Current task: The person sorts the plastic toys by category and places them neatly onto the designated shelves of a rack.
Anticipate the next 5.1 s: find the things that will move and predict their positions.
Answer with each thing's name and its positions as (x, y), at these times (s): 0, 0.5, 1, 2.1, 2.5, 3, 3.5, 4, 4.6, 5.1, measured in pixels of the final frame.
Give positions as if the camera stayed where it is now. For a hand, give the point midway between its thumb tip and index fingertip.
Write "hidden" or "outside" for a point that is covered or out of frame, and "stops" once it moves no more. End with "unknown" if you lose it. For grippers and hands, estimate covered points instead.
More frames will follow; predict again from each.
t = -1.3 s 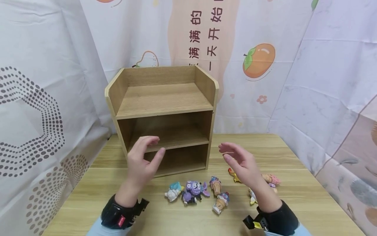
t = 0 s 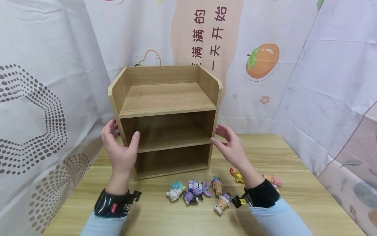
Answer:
wooden three-tier rack: (168, 124) (169, 124) (169, 124) (173, 125) (179, 124) (185, 124) (191, 124) (196, 125) (201, 124) (204, 123)
left hand: (127, 127) (128, 127) (130, 130) (135, 132) (141, 133) (147, 132) (152, 132) (156, 131) (161, 129) (165, 127)
right hand: (218, 133) (213, 130) (212, 127) (216, 129) (222, 129) (228, 130) (234, 131) (238, 134) (243, 134) (246, 133)

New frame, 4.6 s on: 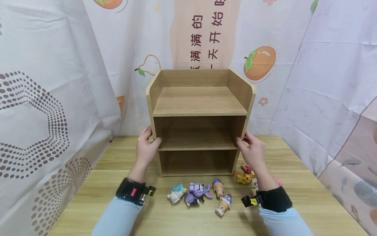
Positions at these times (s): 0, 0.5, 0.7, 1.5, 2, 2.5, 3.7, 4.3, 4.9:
left hand: (161, 131) (165, 130) (166, 129) (167, 128) (167, 126) (165, 125) (164, 136) stops
right hand: (242, 135) (244, 133) (245, 133) (245, 132) (244, 131) (249, 130) (246, 145) (236, 154) (222, 164)

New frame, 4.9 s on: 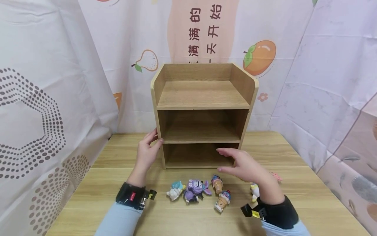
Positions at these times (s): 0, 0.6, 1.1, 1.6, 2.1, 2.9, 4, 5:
right hand: (221, 161) (210, 170) (203, 180) (201, 183) (200, 187) (201, 192) (200, 191) (198, 184)

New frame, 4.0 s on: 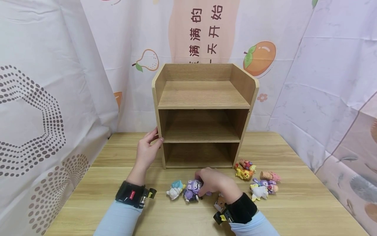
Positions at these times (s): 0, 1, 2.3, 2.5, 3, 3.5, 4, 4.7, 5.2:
purple bunny figurine: (197, 185) (197, 180) (209, 162) (213, 159) (221, 157) (219, 158) (217, 157) (215, 156) (213, 154)
right hand: (201, 191) (198, 183) (210, 164) (215, 161) (224, 158) (222, 159) (220, 159) (216, 157) (215, 156)

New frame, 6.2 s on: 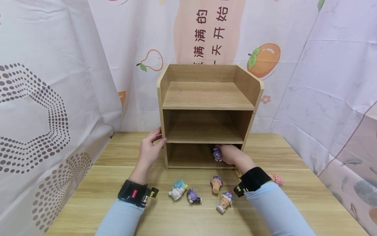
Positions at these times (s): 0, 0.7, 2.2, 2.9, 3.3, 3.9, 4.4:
right hand: (221, 150) (221, 146) (224, 158) (226, 155) (225, 157) (219, 165) (208, 175)

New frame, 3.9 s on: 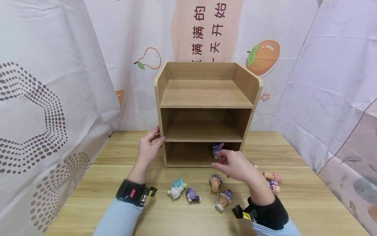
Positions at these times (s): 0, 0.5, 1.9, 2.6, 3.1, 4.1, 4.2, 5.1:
small purple and black figurine: (192, 195) (192, 195) (192, 195) (194, 198) (194, 197) (194, 178) (196, 176) (203, 167)
right hand: (217, 164) (207, 174) (194, 195) (194, 198) (194, 198) (195, 179) (195, 178) (203, 169)

